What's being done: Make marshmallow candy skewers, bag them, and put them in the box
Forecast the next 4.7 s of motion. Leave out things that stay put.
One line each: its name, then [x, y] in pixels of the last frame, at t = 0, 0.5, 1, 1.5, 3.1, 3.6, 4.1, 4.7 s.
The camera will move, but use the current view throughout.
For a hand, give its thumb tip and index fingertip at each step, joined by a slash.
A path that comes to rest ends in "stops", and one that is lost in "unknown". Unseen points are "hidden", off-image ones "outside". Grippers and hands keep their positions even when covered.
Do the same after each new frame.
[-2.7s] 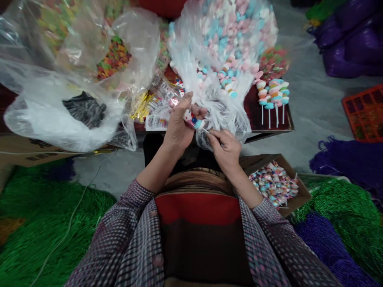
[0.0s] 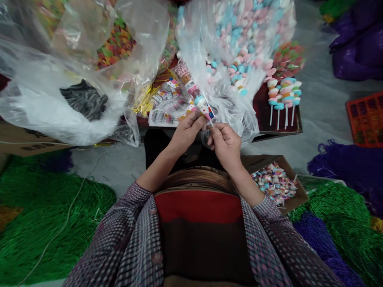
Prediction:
marshmallow candy skewer: [200, 102] [197, 103] [191, 98] [198, 104] [152, 97] [155, 96] [165, 91] [174, 89]
clear printed candy wrapper: [193, 92] [191, 93] [188, 91] [197, 96] [151, 93] [154, 92] [164, 87] [174, 83]
gold twist tie: hidden hidden hidden hidden hidden [175, 77] [166, 101] [179, 108]
left hand: [209, 115]/[204, 125] [212, 121]/[204, 130] [210, 102]/[205, 91] [211, 124]/[204, 135] [157, 101]/[162, 115] [160, 102]/[163, 115] [170, 101]/[171, 112] [174, 98]/[176, 115]
right hand: [211, 126]/[207, 128] [212, 126]/[206, 115] [207, 129]/[204, 123] [220, 116]/[212, 108] unknown

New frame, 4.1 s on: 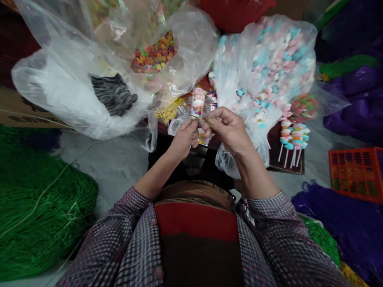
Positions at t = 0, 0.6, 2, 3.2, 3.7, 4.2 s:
marshmallow candy skewer: [197, 106] [209, 108] [218, 112] [217, 152] [281, 186] hidden
clear printed candy wrapper: [198, 102] [210, 102] [223, 107] [217, 155] [281, 187] hidden
gold twist tie: [202, 119] [207, 126] [211, 126] [217, 133] hidden hidden
right hand: [209, 117]/[210, 119] [206, 125]/[210, 127] [211, 126]/[212, 132] [219, 128]/[219, 132] [283, 178]/[280, 181] [275, 203]/[274, 200]

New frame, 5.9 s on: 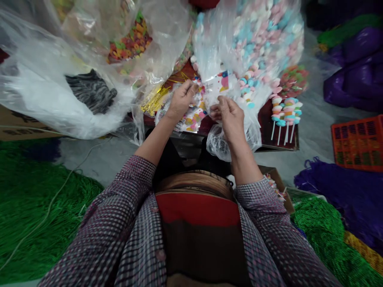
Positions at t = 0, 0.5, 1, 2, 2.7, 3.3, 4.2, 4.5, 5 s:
clear printed candy wrapper: [212, 84] [192, 91] [196, 112] [188, 112] [184, 111] [185, 114] [196, 116] [197, 116] [197, 104]
marshmallow candy skewer: [277, 108] [277, 108] [277, 108] [276, 104] [247, 121] [232, 123] [228, 126] [220, 128] [213, 120]
left hand: [197, 82]/[193, 91] [178, 86]/[174, 101] [189, 103]/[182, 119] [182, 92]/[179, 119] [181, 95]/[176, 120] [175, 99]/[175, 122] [191, 101]/[185, 115] [196, 103]/[189, 117] [200, 89]/[207, 89]
right hand: [217, 99]/[208, 103] [190, 111]/[188, 106] [214, 106]/[210, 105] [275, 126]/[272, 127] [262, 136]/[260, 136] [251, 135]/[251, 136] [250, 138]/[249, 138] [243, 140]/[240, 140] [230, 141]/[227, 140]

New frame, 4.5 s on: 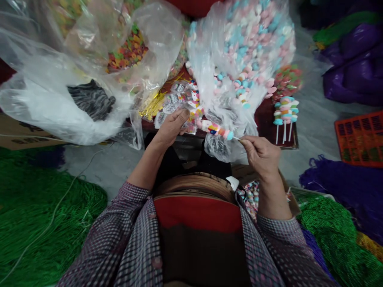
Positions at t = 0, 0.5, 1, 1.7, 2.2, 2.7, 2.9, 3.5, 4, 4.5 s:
clear printed candy wrapper: [193, 119] [191, 107] [192, 105] [185, 101] [185, 92] [183, 103] [180, 104] [179, 105] [184, 96] [188, 93]
marshmallow candy skewer: [215, 129] [207, 123] [209, 124] [205, 124] [200, 118] [201, 120] [198, 124] [195, 123] [199, 122] [200, 117]
left hand: [190, 107]/[185, 120] [193, 93]/[200, 93] [215, 102]/[211, 117] [196, 93]/[200, 102] [192, 94]/[200, 95] [169, 91]/[183, 84] [169, 91]/[184, 85] [183, 92]/[192, 100] [195, 100]/[203, 106] [207, 108]/[206, 112]
right hand: [239, 140]/[237, 141] [226, 142]/[224, 141] [222, 140]/[215, 146] [220, 142]/[215, 145] [213, 141]/[209, 144] [216, 142]/[214, 141] [218, 142]/[215, 146] [211, 143]/[207, 143] [214, 139]/[207, 144] [212, 140]/[206, 137]

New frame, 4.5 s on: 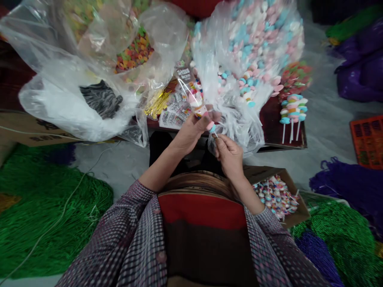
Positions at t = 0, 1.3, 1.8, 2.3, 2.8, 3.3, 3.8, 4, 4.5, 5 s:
clear printed candy wrapper: [191, 90] [182, 108] [180, 101] [183, 98] [185, 95] [183, 101] [181, 99] [184, 105] [185, 107] [184, 108]
marshmallow candy skewer: [203, 114] [194, 121] [194, 120] [194, 115] [193, 107] [192, 118] [192, 115] [195, 119] [196, 122] [194, 124]
left hand: [210, 105]/[210, 109] [171, 88]/[183, 87] [172, 85]/[187, 90] [199, 95]/[200, 110] [195, 97]/[200, 101] [176, 88]/[186, 95] [178, 87]/[187, 89] [172, 84]/[184, 88] [170, 89]/[186, 90] [186, 97]/[195, 111]
right hand: [215, 137]/[210, 135] [215, 137]/[212, 143] [208, 139]/[206, 142] [209, 134]/[203, 142] [212, 135]/[206, 138] [210, 141]/[204, 138] [211, 144]/[204, 133] [210, 137]/[206, 137] [211, 139]/[206, 141] [203, 139]/[199, 139]

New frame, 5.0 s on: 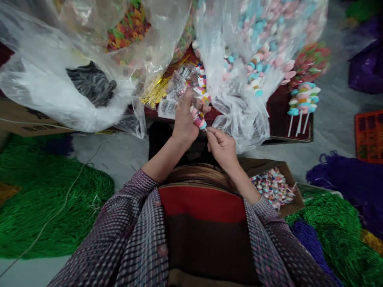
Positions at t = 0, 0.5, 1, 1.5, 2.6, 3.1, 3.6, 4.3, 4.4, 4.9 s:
clear printed candy wrapper: [184, 96] [188, 92] [205, 73] [218, 81] [222, 88] [223, 91] [224, 94] [209, 80] [210, 80] [201, 82]
marshmallow candy skewer: [195, 114] [197, 108] [206, 86] [216, 93] [218, 96] [218, 99] [220, 99] [212, 89] [212, 89] [204, 88]
left hand: [187, 83]/[197, 99] [191, 84]/[201, 100] [218, 102]/[213, 104] [220, 107]/[215, 112] [217, 105]/[215, 104] [215, 110]/[216, 107] [211, 110]/[213, 105] [210, 104]/[207, 104] [209, 104]/[207, 105] [213, 114]/[210, 119]
right hand: [205, 131]/[200, 131] [209, 128]/[204, 131] [217, 120]/[211, 119] [221, 107]/[216, 110] [222, 110]/[218, 106] [220, 107]/[216, 110] [212, 116]/[213, 120] [215, 119]/[207, 116] [215, 120]/[207, 115] [216, 113]/[211, 110]

